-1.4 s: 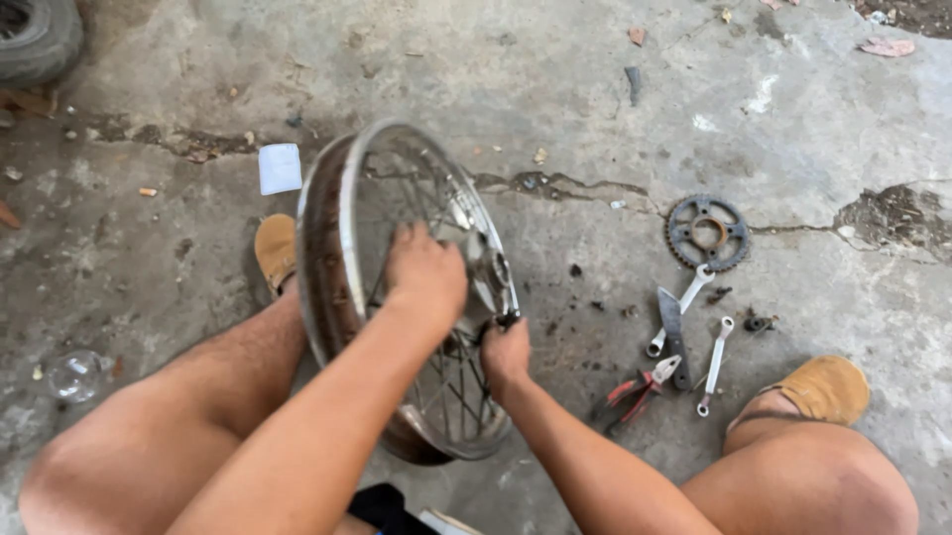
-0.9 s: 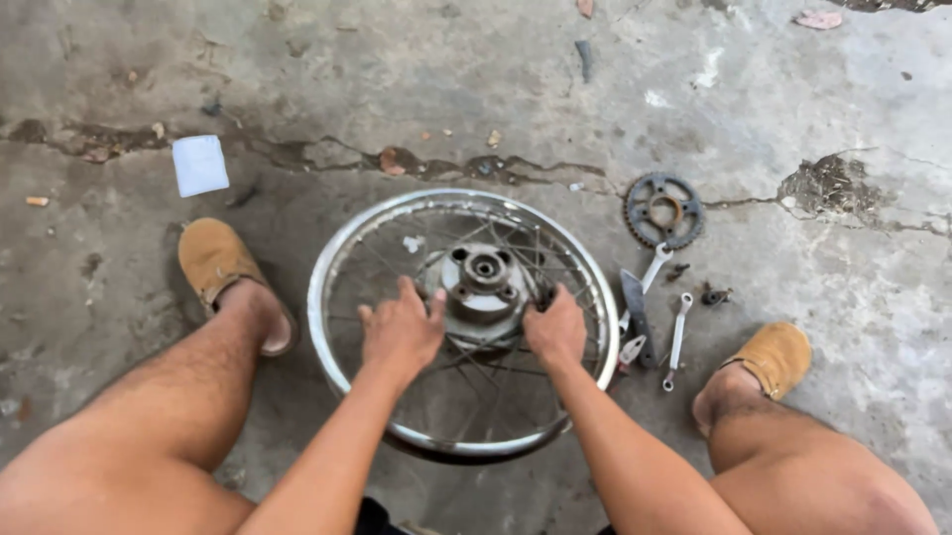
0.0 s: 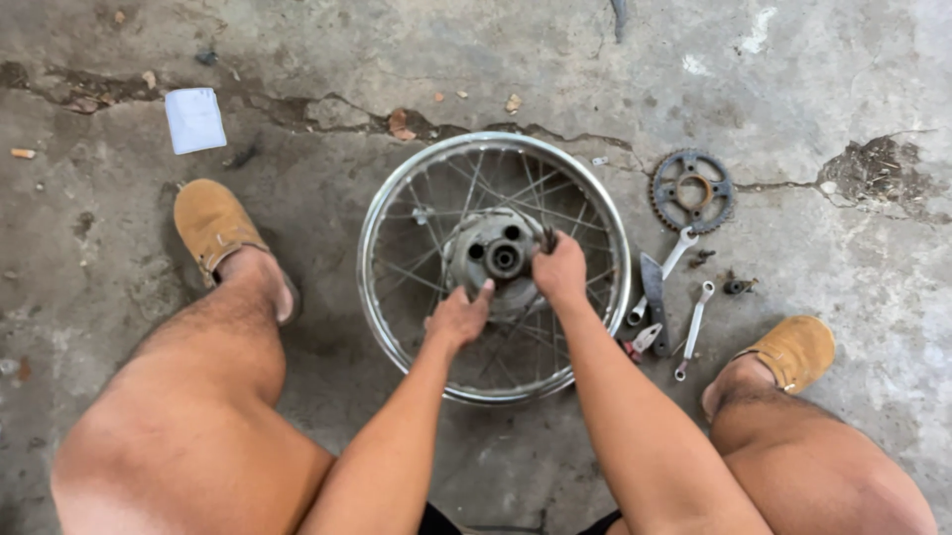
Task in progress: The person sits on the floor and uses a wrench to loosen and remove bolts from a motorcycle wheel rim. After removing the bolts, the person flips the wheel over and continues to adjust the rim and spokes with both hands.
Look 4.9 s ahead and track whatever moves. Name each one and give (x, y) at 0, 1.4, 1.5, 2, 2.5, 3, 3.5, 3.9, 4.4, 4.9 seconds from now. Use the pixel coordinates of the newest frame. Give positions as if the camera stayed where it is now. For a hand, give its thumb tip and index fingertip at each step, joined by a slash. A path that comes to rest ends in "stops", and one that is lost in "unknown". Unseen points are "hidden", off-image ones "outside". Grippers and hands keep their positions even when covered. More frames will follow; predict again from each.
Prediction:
spoked chrome motorcycle wheel: (495, 266) (482, 241) (487, 242) (490, 244) stops
small dark hand tool: (549, 242) (512, 344) (491, 361) (531, 344) (528, 327) (552, 347) (548, 329) (554, 340) (553, 340) (526, 342)
left hand: (488, 285)/(468, 299) (491, 378)/(494, 348) (496, 377)/(502, 351) (499, 383)/(498, 348) (502, 382)/(502, 353) (504, 381)/(501, 358) (501, 378)/(503, 356) (503, 380)/(505, 357) stops
right hand: (538, 247)/(539, 246) (521, 349)/(524, 347) (502, 360)/(503, 360) (536, 347)/(546, 342) (531, 330)/(530, 325) (561, 341)/(561, 343) (552, 318)/(555, 322) (562, 323)/(559, 326) (567, 336)/(580, 326) (535, 343)/(548, 345)

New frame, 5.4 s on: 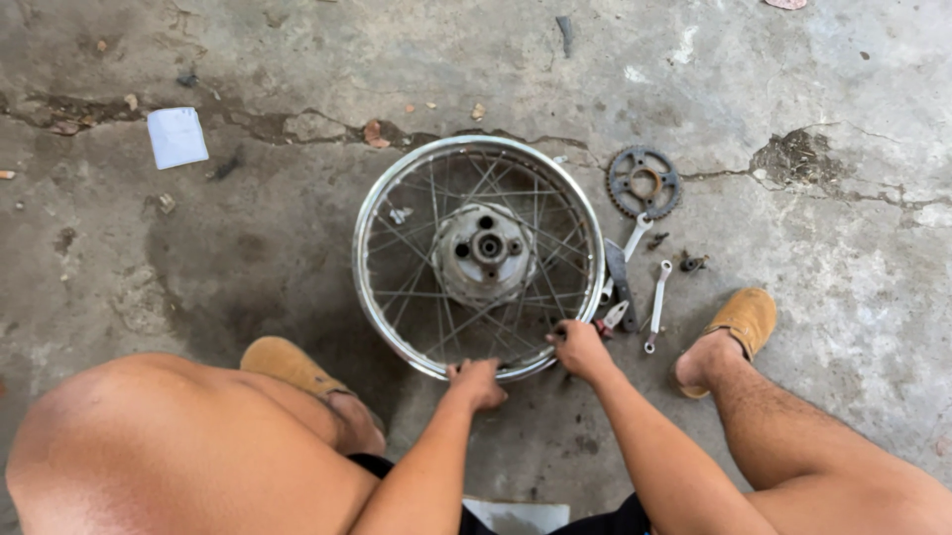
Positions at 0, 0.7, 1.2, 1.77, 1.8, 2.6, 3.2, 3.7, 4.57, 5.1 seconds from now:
small dark hand tool: (546, 342) (543, 342) (543, 353) (520, 379) (516, 377) (553, 348) (523, 363) (561, 350) (550, 349) (552, 350)
left hand: (504, 398)/(498, 371) (499, 388)/(499, 367) (501, 389)/(500, 363) (501, 380)/(506, 362) (501, 377)/(507, 361) (499, 383)/(500, 359) stops
right hand: (551, 339)/(554, 340) (541, 335)/(543, 339) (545, 347)/(546, 349) (528, 378)/(537, 382) (520, 384)/(531, 387) (554, 343)/(555, 349) (524, 367)/(534, 369) (559, 349)/(567, 344) (550, 352)/(558, 349) (552, 352)/(560, 350)

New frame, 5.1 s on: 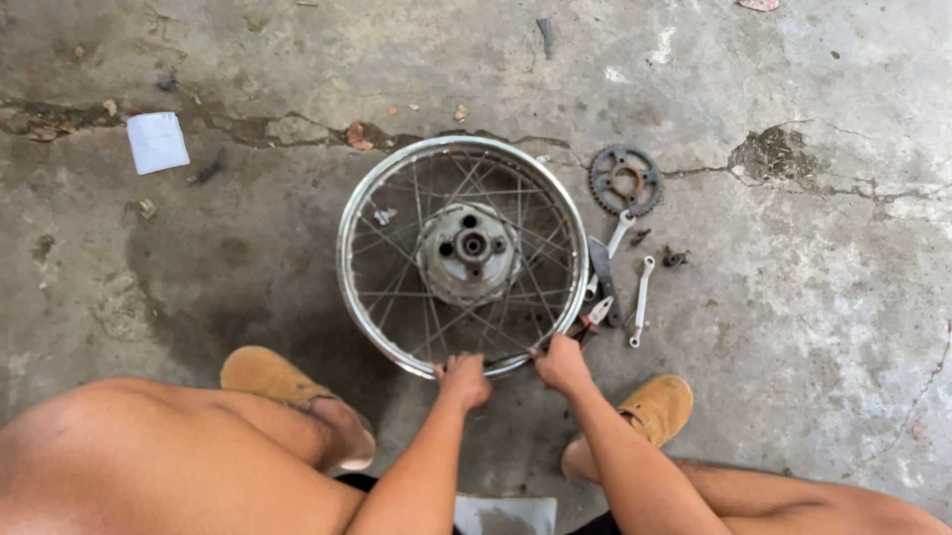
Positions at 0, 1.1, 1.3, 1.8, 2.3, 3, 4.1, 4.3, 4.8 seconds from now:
small dark hand tool: (535, 352) (508, 365) (528, 362) (502, 367) (535, 343) (542, 341) (538, 335) (530, 340) (492, 357)
right hand: (535, 354)/(544, 352) (521, 375)/(530, 383) (528, 364)/(539, 364) (506, 380)/(516, 384) (534, 336)/(538, 337) (542, 338)/(542, 337) (540, 332)/(546, 332) (533, 331)/(544, 331) (501, 360)/(511, 369)

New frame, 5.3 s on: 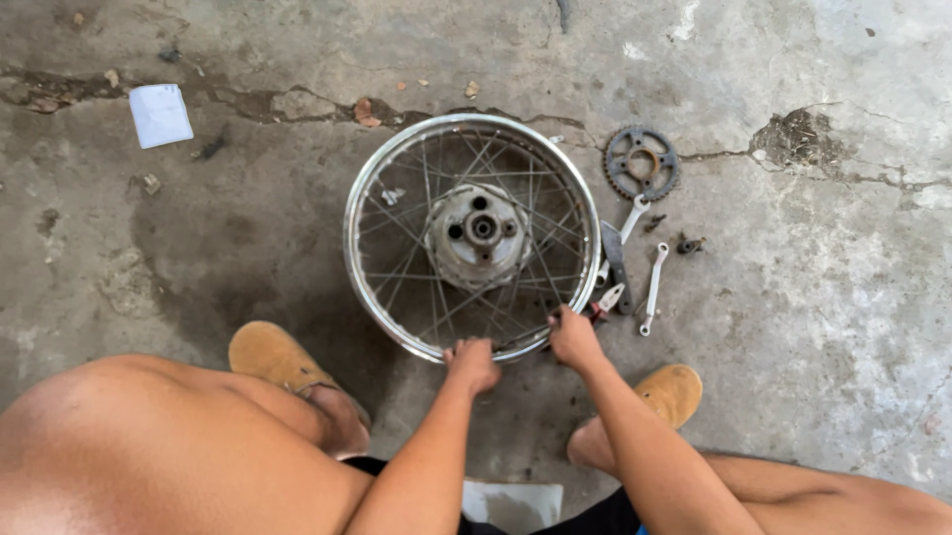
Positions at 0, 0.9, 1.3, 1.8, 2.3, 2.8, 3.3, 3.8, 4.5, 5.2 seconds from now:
small dark hand tool: (546, 325) (539, 320) (521, 331) (542, 315) (545, 337) (539, 349) (519, 338) (548, 329) (546, 332) (499, 337)
left hand: (487, 370)/(490, 356) (490, 374)/(493, 353) (493, 377)/(492, 357) (491, 364)/(492, 348) (494, 364)/(492, 353) (494, 363)/(491, 352) (488, 361)/(495, 345) (490, 360)/(494, 350) (495, 362)/(495, 347) (492, 347)/(495, 334)
right hand: (553, 320)/(556, 321) (542, 315)/(546, 316) (532, 328)/(540, 332) (544, 303)/(549, 311) (559, 314)/(555, 331) (559, 328)/(547, 342) (510, 330)/(520, 339) (550, 317)/(551, 336) (556, 312)/(551, 326) (501, 339)/(514, 328)

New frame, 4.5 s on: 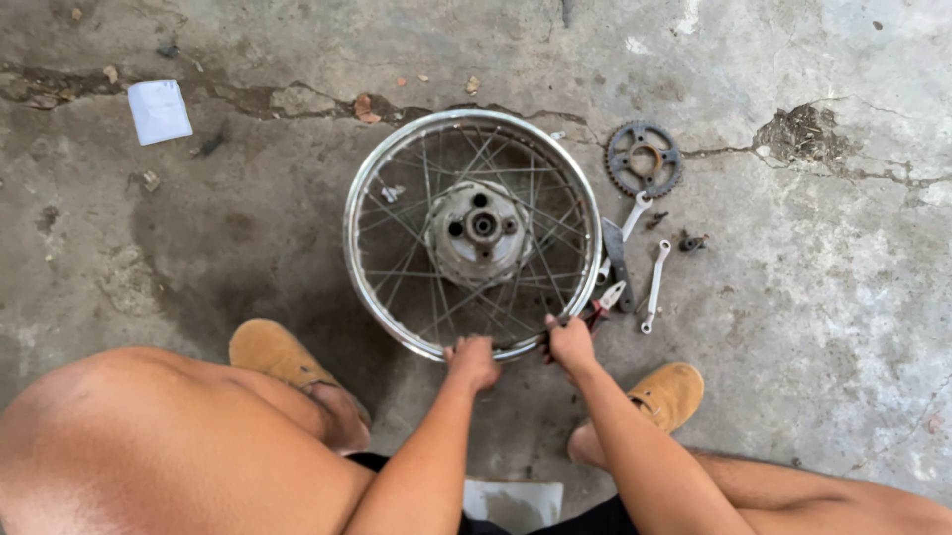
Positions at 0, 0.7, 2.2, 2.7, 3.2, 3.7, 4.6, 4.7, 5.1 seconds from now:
small dark hand tool: (543, 336) (494, 341) (545, 341) (490, 348) (544, 340) (499, 337) (532, 332) (524, 327) (521, 330)
left hand: (491, 366)/(491, 351) (488, 351)/(492, 337) (486, 368)/(492, 356) (486, 346)/(496, 337) (487, 364)/(494, 352) (485, 347)/(491, 342) (488, 367)/(493, 353) stops
right hand: (552, 315)/(548, 329) (497, 344)/(510, 333) (553, 324)/(547, 331) (495, 351)/(503, 347) (549, 322)/(541, 333) (494, 340)/(505, 332) (541, 314)/(547, 333) (531, 317)/(536, 335) (531, 314)/(534, 333)

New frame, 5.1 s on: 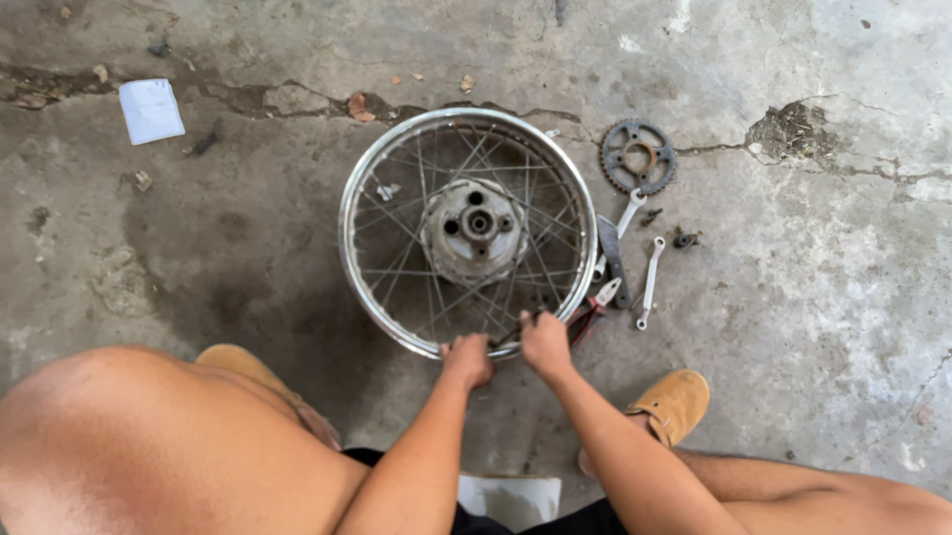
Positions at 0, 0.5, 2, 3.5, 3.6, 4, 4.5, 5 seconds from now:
small dark hand tool: (518, 328) (533, 330) (524, 356) (541, 335) (539, 336) (544, 331) (491, 331) (543, 333)
right hand: (527, 312)/(530, 331) (540, 313)/(534, 323) (536, 341)/(520, 360) (547, 321)/(540, 334) (543, 320)/(543, 334) (541, 322)/(550, 334) (488, 341)/(503, 338) (543, 320)/(547, 329)

